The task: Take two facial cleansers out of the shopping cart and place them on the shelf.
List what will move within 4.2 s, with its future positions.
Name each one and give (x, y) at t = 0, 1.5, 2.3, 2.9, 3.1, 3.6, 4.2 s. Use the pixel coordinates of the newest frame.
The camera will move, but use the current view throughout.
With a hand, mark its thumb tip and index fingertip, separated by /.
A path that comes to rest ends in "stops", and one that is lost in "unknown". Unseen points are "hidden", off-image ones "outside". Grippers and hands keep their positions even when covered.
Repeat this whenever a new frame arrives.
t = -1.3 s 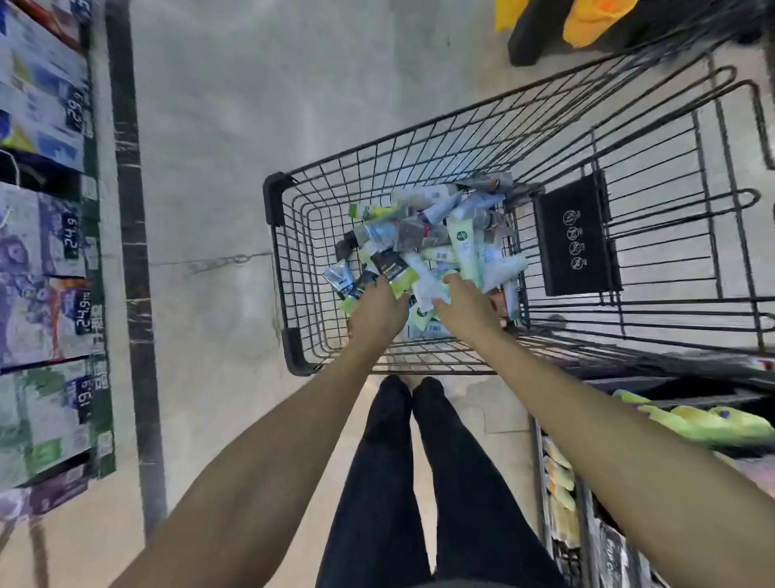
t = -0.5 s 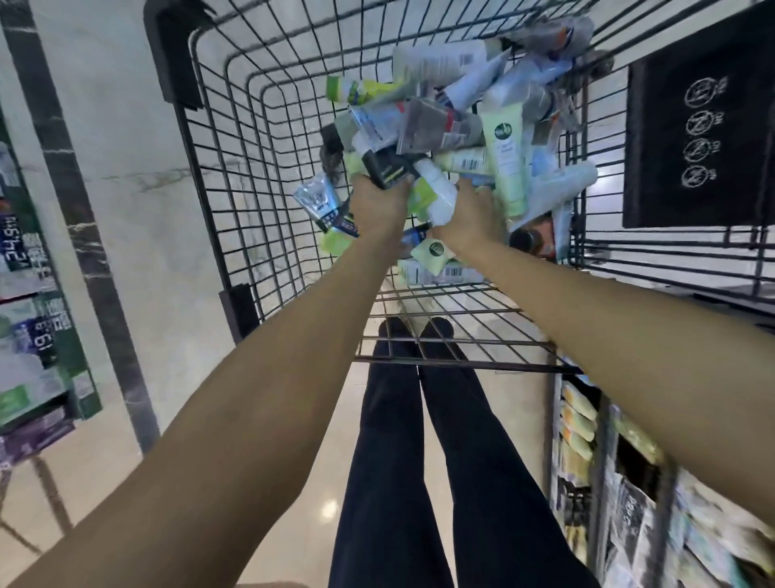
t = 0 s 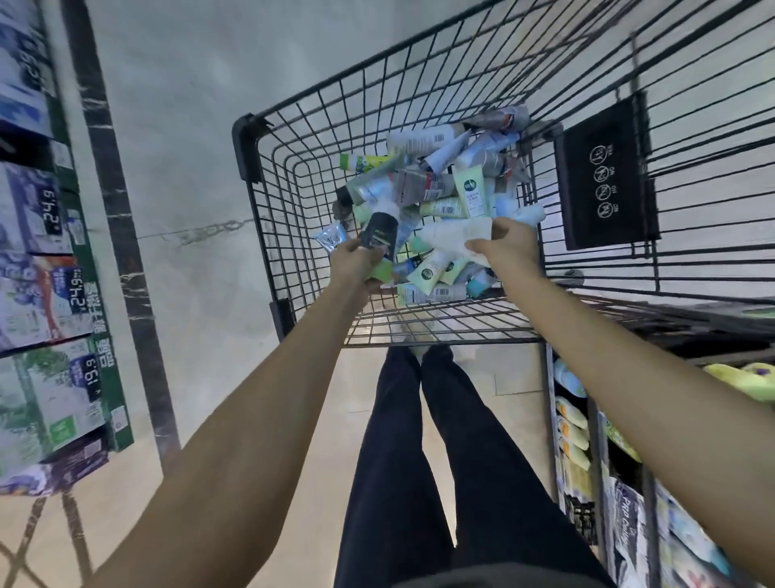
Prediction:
black and lime-green cleanser tube: (380, 236) outside outside outside outside outside outside
white cleanser tube: (458, 236) outside outside outside outside outside outside
left hand: (386, 255)/(375, 246) outside outside outside outside outside outside
right hand: (466, 247)/(476, 231) outside outside outside outside outside outside

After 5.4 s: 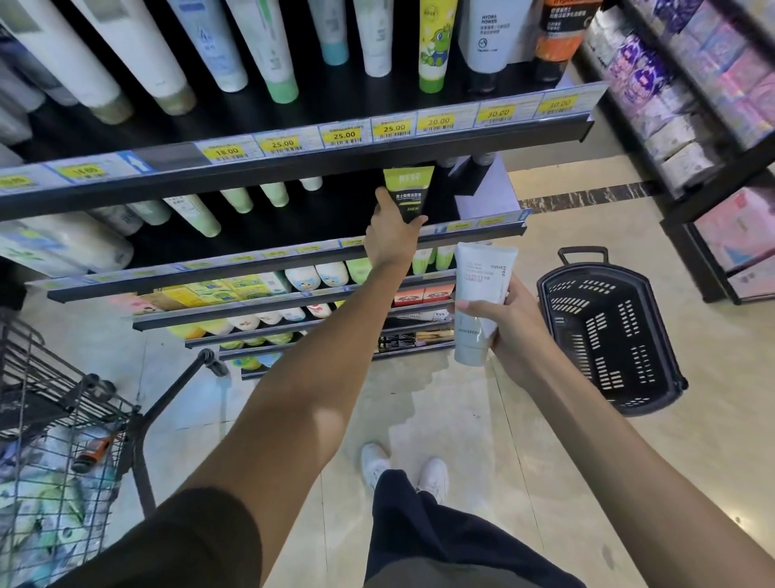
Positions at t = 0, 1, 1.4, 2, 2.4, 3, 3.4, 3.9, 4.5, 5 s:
white cleanser tube: (480, 302) (285, 247) (265, 238) (286, 214) (281, 204) (281, 204) (278, 203) (260, 208) stops
left hand: (425, 217)/(388, 203) (277, 265)/(259, 252) (276, 264)/(260, 248) (277, 260)/(261, 245) (277, 261)/(259, 250) (277, 262)/(259, 248) (276, 263)/(259, 248) (265, 269)/(253, 235) (94, 388)/(85, 373) outside
right hand: (454, 307)/(471, 268) (306, 247)/(325, 203) (288, 227)/(304, 187) (298, 214)/(318, 187) (293, 201)/(313, 181) (290, 201)/(310, 183) (287, 198)/(309, 180) (294, 217)/(322, 202) (183, 354)/(192, 310) (46, 494)/(41, 453)

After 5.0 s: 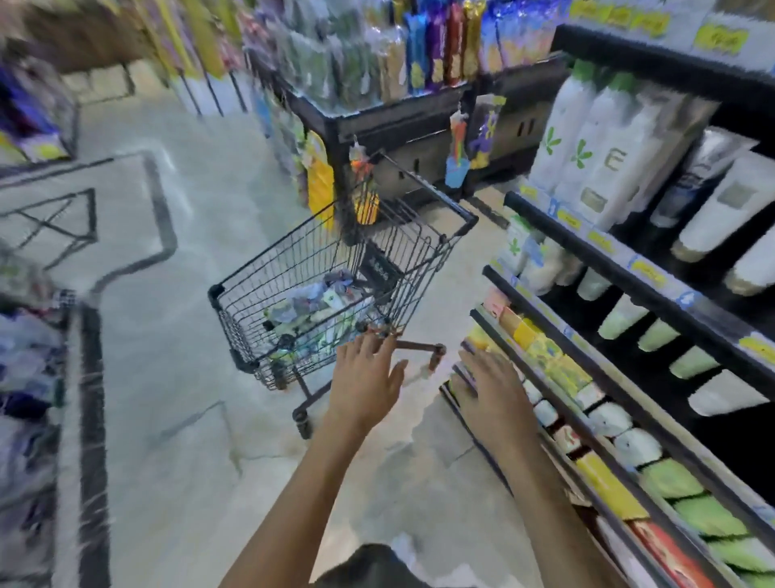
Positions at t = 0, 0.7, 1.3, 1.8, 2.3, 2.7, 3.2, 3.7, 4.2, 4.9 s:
black and lime-green cleanser tube: hidden (283, 345) (283, 345) (283, 345) (283, 345) (284, 344) (270, 304) (245, 235) (268, 220) (394, 277)
silver Nivea Men cleanser tube: hidden hidden (300, 305) (300, 305) (300, 305) (298, 306) (290, 271) (282, 207) (305, 200) (429, 286)
left hand: (401, 362)/(389, 342) (282, 341)/(272, 334) (272, 311)/(264, 310) (279, 316)/(269, 316) (286, 347)/(272, 350) (285, 348)/(277, 351) (266, 300)/(262, 303) (235, 219)/(238, 224) (260, 190)/(263, 198) (388, 287)/(401, 274)
right hand: (456, 375)/(463, 352) (333, 333)/(338, 318) (309, 286)/(313, 279) (297, 283)/(297, 275) (308, 313)/(304, 297) (307, 312)/(300, 298) (290, 277)/(289, 272) (278, 219)/(278, 212) (291, 212)/(305, 205) (397, 291)/(434, 285)

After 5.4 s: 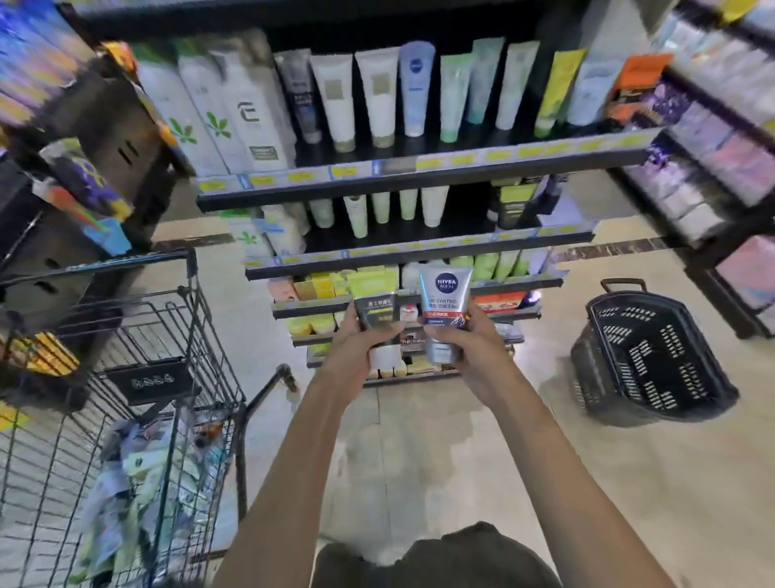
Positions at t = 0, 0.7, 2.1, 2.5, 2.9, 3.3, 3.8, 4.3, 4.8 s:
black and lime-green cleanser tube: (379, 318) (495, 261) (476, 204) (477, 207) stops
silver Nivea Men cleanser tube: (444, 312) (595, 259) (583, 212) (586, 219) (587, 225) (600, 230) (604, 199) (591, 191) (587, 196)
left hand: (405, 332)/(388, 306) (520, 284)/(494, 261) (491, 216)/(459, 201) (490, 223)/(460, 209) (489, 226)/(464, 216) (487, 229)/(457, 222) (471, 251)/(457, 247) stops
right hand: (422, 334)/(431, 303) (554, 289)/(554, 270) (556, 247)/(552, 234) (559, 253)/(556, 239) (560, 261)/(559, 246) (568, 267)/(567, 254) (571, 230)/(578, 211) (562, 207)/(575, 187) (561, 214)/(570, 196)

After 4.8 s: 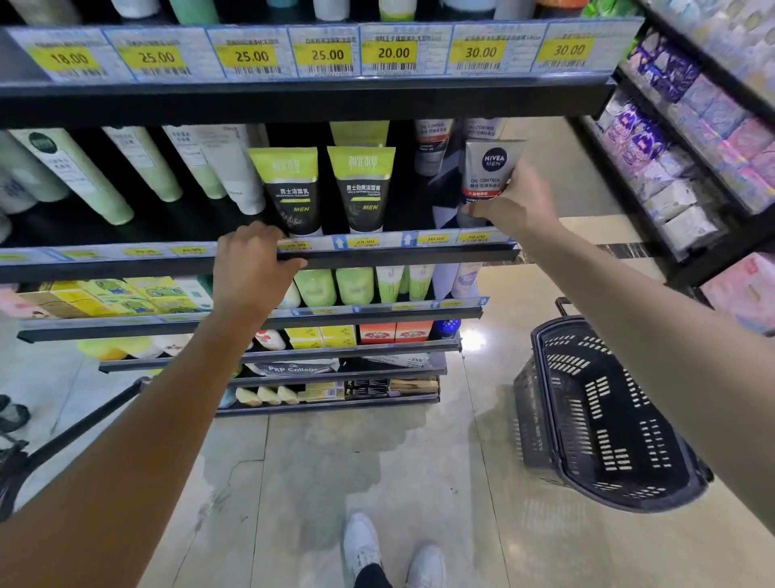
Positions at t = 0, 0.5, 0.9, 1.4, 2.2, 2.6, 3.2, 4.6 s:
silver Nivea Men cleanser tube: (487, 178) (488, 157) (489, 156) (477, 170) stops
left hand: (302, 262)/(275, 257) (300, 263)/(275, 248) (301, 263)/(277, 247) (292, 266)/(270, 233) outside outside outside outside
right hand: (462, 209)/(481, 178) (463, 186)/(483, 163) (467, 189)/(485, 163) (477, 199)/(495, 191) outside outside outside outside

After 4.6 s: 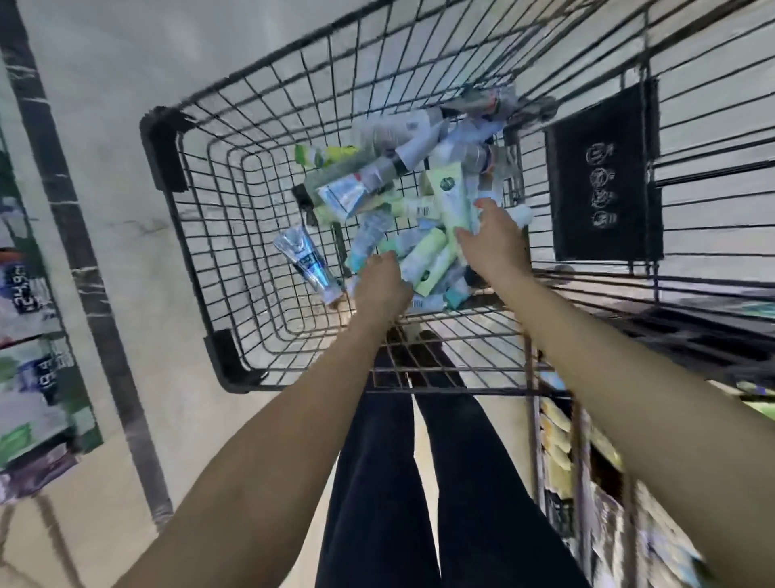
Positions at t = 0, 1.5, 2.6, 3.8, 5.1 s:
pale green cleanser tube: (423, 255) (488, 338) outside outside outside
pale green cleanser tube: (453, 205) outside hidden outside outside
left hand: (404, 284)/(391, 271) (628, 193)/(530, 206) unknown
right hand: (459, 229)/(476, 211) (727, 397)/outside outside outside outside

